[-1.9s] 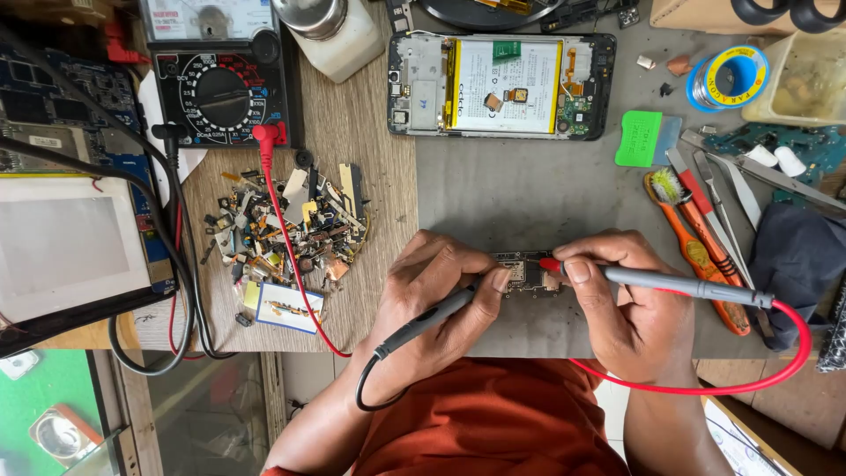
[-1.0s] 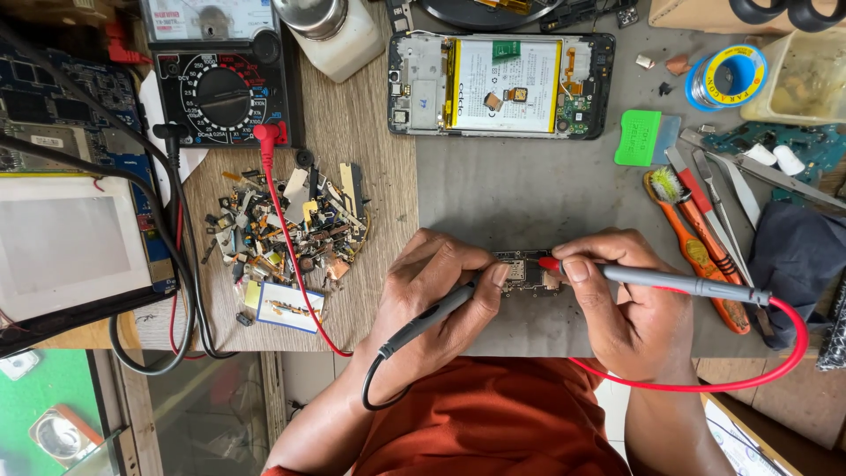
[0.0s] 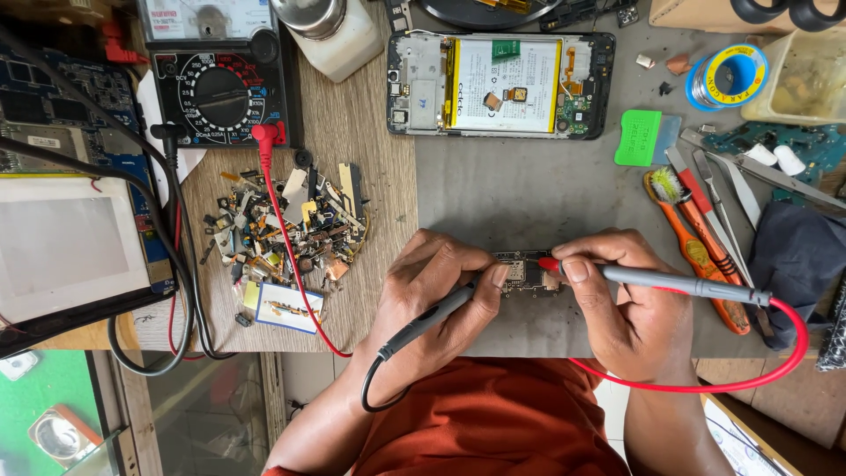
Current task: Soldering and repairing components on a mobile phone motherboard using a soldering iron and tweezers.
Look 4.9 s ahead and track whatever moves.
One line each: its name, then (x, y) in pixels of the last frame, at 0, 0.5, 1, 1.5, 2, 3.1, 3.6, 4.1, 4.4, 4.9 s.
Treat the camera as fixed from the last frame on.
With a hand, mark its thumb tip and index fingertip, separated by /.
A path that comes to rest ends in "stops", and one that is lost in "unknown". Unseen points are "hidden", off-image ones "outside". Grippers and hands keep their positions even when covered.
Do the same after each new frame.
gray multimeter probe with black tip: (431, 316) (432, 318) (431, 318) (432, 316) (424, 316) (323, 321) (381, 243) (364, 218) (338, 178) (305, 190)
gray multimeter probe with red tip: (654, 279) (656, 279) (655, 278) (654, 278) (656, 280) (368, 284) (390, 234) (382, 221) (363, 174) (320, 185)
left hand: (499, 276)/(492, 275) (500, 277)/(493, 276) (500, 274)/(491, 275) (500, 278)/(493, 277) (498, 288)/(499, 270) (340, 316)/(329, 224) (354, 276)/(387, 144) (396, 263)/(405, 172) (377, 221)/(391, 163) (329, 214)/(329, 165)
right hand: (577, 263)/(564, 254) (579, 263)/(565, 254) (577, 263)/(567, 253) (576, 263)/(567, 254) (602, 267)/(579, 245) (388, 317)/(388, 180) (378, 291)/(384, 237) (406, 280)/(391, 249) (602, 277)/(599, 239) (784, 241)/(801, 215)

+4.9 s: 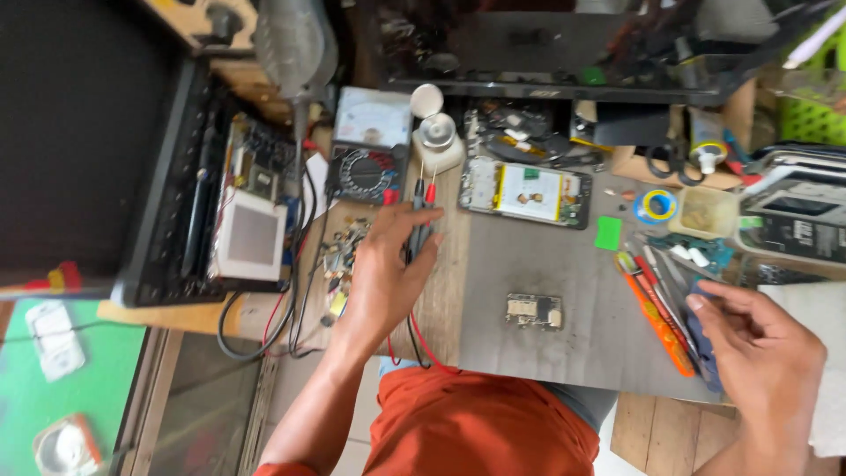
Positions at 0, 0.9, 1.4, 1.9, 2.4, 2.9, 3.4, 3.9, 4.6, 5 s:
gray multimeter probe with black tip: (416, 227) (443, 261) stops
gray multimeter probe with red tip: (426, 226) (456, 259) stops
curved metal tweezers: (671, 267) (671, 267) (671, 267) (673, 273) (758, 263) (806, 275) (785, 282) (784, 286) (799, 262) (768, 255)
left hand: (435, 239)/(440, 213) (478, 274)/(473, 244) (528, 339)/(525, 288) (519, 330)/(523, 294) (519, 332)/(520, 286) (522, 335)/(525, 266) (523, 334)/(520, 262) (522, 332)/(523, 264) (523, 332)/(541, 274) (522, 334)/(530, 288)
right hand: (698, 299)/(705, 285) (715, 288)/(717, 270) (684, 287)/(684, 280) (681, 293)/(683, 284) (757, 275)/(770, 276) (809, 284)/(817, 284) (800, 290)/(784, 257) (792, 294)/(786, 265) (788, 269)/(807, 257) (749, 244)/(756, 235)

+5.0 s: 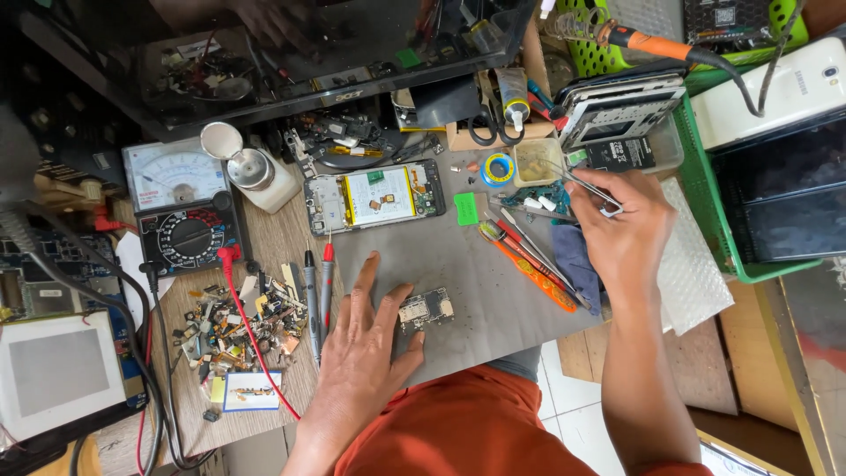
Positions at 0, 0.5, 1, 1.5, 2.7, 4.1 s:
curved metal tweezers: (590, 188) (580, 186) (580, 185) (580, 187) (474, 307) (472, 311)
left hand: (417, 339)/(409, 291) (417, 339)/(409, 291) (417, 337)/(409, 290) (418, 337)/(409, 290) (415, 332)/(402, 303) (413, 332)/(397, 305)
right hand: (572, 183)/(574, 174) (565, 182)/(564, 170) (563, 181)/(564, 170) (560, 183)/(562, 175) (490, 318)/(481, 296) (486, 316)/(479, 307)

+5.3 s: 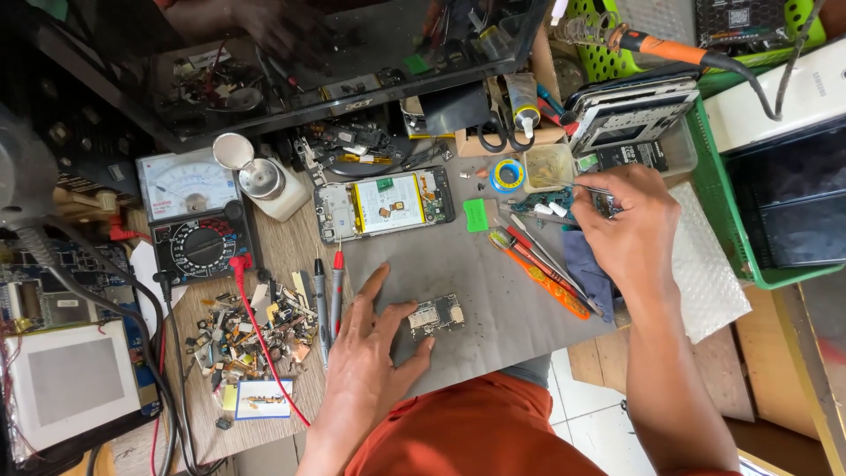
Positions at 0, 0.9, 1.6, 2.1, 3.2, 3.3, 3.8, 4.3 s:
curved metal tweezers: (591, 189) (595, 189) (535, 275) (483, 311) (474, 311) (476, 314) (494, 301) (492, 318)
right hand: (585, 190)/(577, 179) (584, 191)/(577, 182) (530, 286)/(523, 265) (495, 319)/(487, 310) (493, 315)/(481, 306) (492, 316)/(481, 307) (501, 318)/(496, 298) (490, 325)/(481, 316)

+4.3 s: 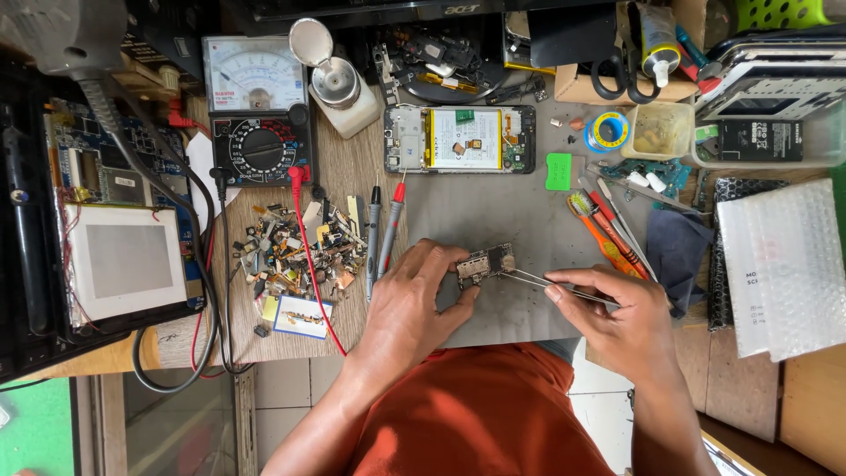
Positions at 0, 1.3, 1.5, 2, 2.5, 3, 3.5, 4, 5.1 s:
curved metal tweezers: (558, 287) (554, 291) (562, 296) (552, 299) (542, 288) (534, 284) (529, 284) (530, 283) (723, 174)
right hand: (554, 294)/(547, 282) (552, 300)/(539, 283) (558, 305)/(556, 286) (547, 304)/(546, 295) (536, 299)/(547, 291) (526, 297)/(539, 285) (519, 295)/(534, 285) (524, 297)/(535, 281) (712, 168)/(712, 150)

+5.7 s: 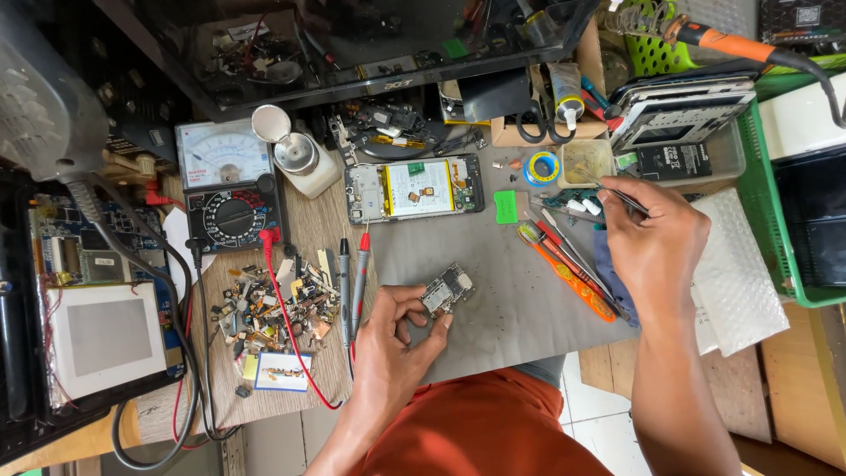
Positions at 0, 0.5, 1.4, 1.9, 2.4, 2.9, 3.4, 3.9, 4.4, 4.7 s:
small phone motherboard: (447, 290) (448, 289) (448, 289) (447, 289) (449, 289) (449, 290) (449, 290) (449, 291) (451, 295) (450, 307)
curved metal tweezers: (621, 197) (625, 199) (624, 197) (637, 206) (627, 195) (625, 194) (625, 195) (626, 194) (559, 264) (512, 299)
right hand: (609, 194)/(604, 180) (610, 193)/(607, 182) (611, 193)/(604, 182) (623, 203)/(626, 189) (614, 192)/(609, 180) (614, 194)/(608, 180) (620, 196)/(611, 182) (617, 193)/(611, 181) (569, 270)/(566, 252) (521, 312)/(510, 291)

